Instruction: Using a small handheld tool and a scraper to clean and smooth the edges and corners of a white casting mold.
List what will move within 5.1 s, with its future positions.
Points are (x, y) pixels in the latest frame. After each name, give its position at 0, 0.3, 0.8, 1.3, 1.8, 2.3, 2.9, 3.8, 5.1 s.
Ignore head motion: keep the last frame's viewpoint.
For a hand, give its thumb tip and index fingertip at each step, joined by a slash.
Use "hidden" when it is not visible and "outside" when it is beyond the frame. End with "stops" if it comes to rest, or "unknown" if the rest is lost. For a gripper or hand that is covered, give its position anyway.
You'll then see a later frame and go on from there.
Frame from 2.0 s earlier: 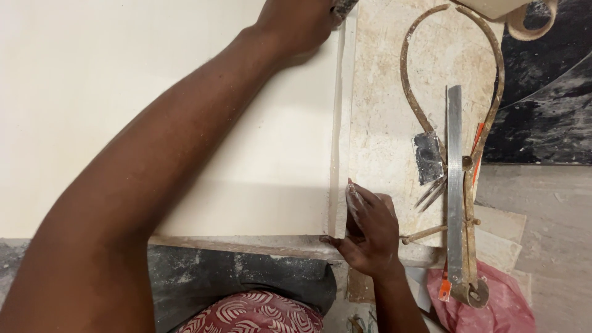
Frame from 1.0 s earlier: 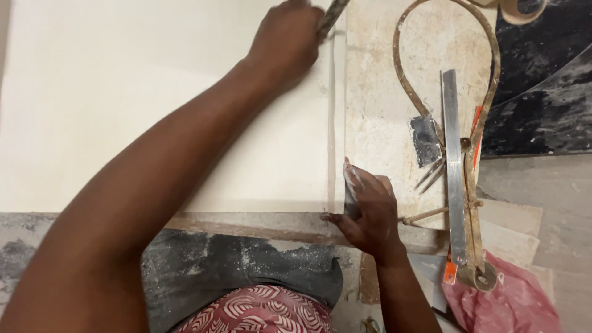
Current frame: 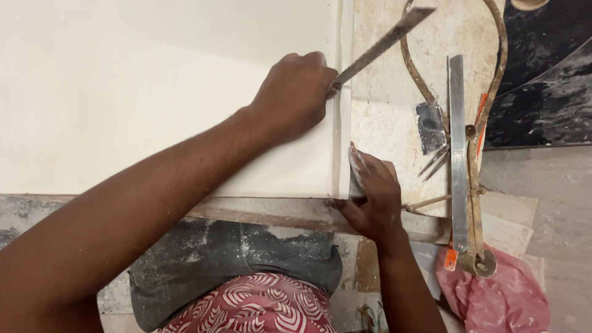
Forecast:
thin metal scraper blade with black lettering: (375, 52) (374, 83) (367, 132) (367, 187) (365, 159) (368, 105) (358, 95) (378, 82) (368, 89)
left hand: (328, 88)/(325, 89) (324, 118)/(321, 116) (320, 163)/(321, 160) (320, 198)/(323, 194) (322, 180)/(318, 178) (329, 138)/(323, 133) (319, 133)/(314, 133) (325, 114)/(319, 112) (322, 116)/(320, 115)
right hand: (328, 197)/(352, 149) (324, 203)/(353, 148) (322, 200)/(353, 150) (330, 189)/(353, 149) (339, 192)/(349, 158) (324, 200)/(351, 148) (327, 196)/(351, 147) (325, 197)/(352, 148) (317, 204)/(349, 147)

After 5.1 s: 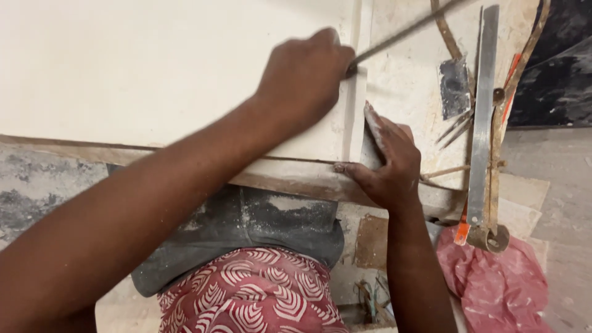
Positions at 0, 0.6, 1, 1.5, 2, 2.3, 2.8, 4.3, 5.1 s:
thin metal scraper blade with black lettering: (398, 37) (393, 149) (370, 63) (347, 84) (344, 92) (352, 97) (368, 6) outside (410, 3)
left hand: (342, 69)/(339, 69) (328, 163)/(332, 153) (332, 124)/(327, 123) (341, 127)/(328, 131) (342, 141)/(321, 144) (348, 143)/(331, 147) (347, 41)/(339, 44) outside (348, 45)/(342, 53)
right hand: (330, 167)/(370, 106) (335, 162)/(370, 109) (338, 162)/(376, 107) (342, 157)/(372, 106) (342, 160)/(372, 109) (338, 163)/(373, 111) (338, 164)/(371, 109) (339, 160)/(376, 98) (342, 160)/(378, 98)

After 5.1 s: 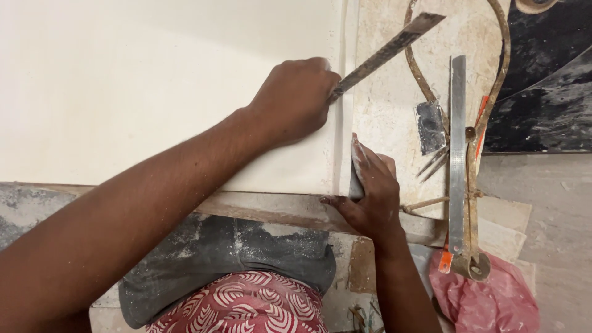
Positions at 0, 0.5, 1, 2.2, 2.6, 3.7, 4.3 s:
thin metal scraper blade with black lettering: (379, 58) (354, 23) (377, 58) (381, 77) (355, 69) (323, 108) (330, 130)
left hand: (327, 92)/(322, 98) (328, 63)/(322, 65) (329, 101)/(320, 105) (331, 105)/(325, 100) (318, 118)/(311, 119) (320, 121)/(306, 129) (331, 131)/(314, 138)

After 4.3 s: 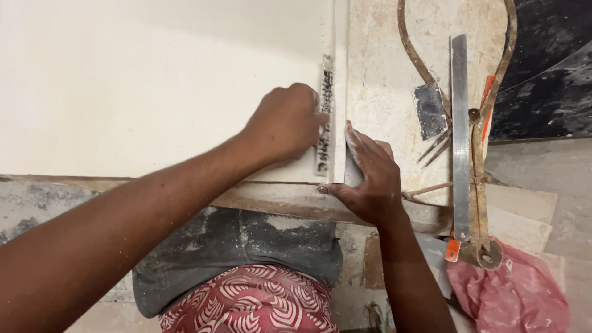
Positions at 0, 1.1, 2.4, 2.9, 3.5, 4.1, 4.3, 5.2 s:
thin metal scraper blade with black lettering: (325, 116) outside (353, 14) (344, 8) (360, 64) (353, 91) (312, 77) (319, 60)
left hand: (325, 117)/(310, 125) (314, 29)/(311, 25) (328, 53)/(316, 59) (319, 44)/(315, 47) (317, 97)/(310, 97) (325, 128)/(313, 134) (312, 125)/(297, 127) (321, 68)/(309, 78)

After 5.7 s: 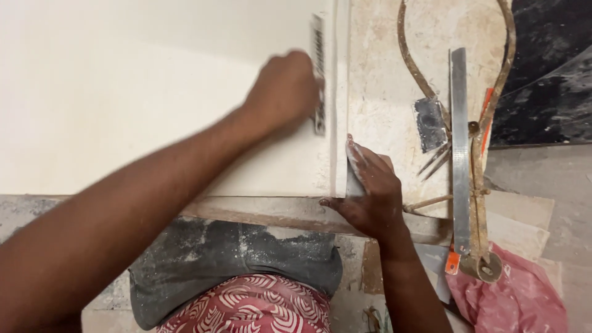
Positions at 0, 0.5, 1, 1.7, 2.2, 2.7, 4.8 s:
thin metal scraper blade with black lettering: (319, 74) (334, 95) (334, 96) outside outside hidden hidden
left hand: (325, 84)/(311, 93) (327, 103)/(317, 108) (330, 104)/(322, 120) outside outside outside outside
right hand: (319, 201)/(350, 141) (318, 201)/(350, 142) (319, 202)/(351, 144) (316, 203)/(347, 145) (317, 202)/(349, 137) (320, 198)/(350, 128) (324, 194)/(353, 127)

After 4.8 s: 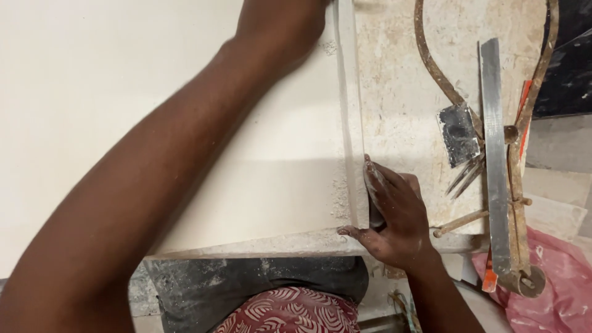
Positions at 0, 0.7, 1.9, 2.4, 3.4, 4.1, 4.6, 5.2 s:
thin metal scraper blade with black lettering: hidden hidden (362, 151) (366, 157) (305, 149) (343, 154) (344, 156) outside
left hand: outside/(324, 2) outside/(325, 3) (339, 186)/(323, 189) (339, 200)/(331, 195) (328, 208)/(314, 214) (348, 154)/(333, 160) (349, 156)/(332, 162) (313, 3)/outside
right hand: (339, 234)/(366, 166) (338, 233)/(366, 166) (338, 217)/(368, 160) (352, 210)/(366, 156) (354, 217)/(370, 164) (348, 215)/(368, 156) (353, 216)/(369, 155) (358, 213)/(373, 158)

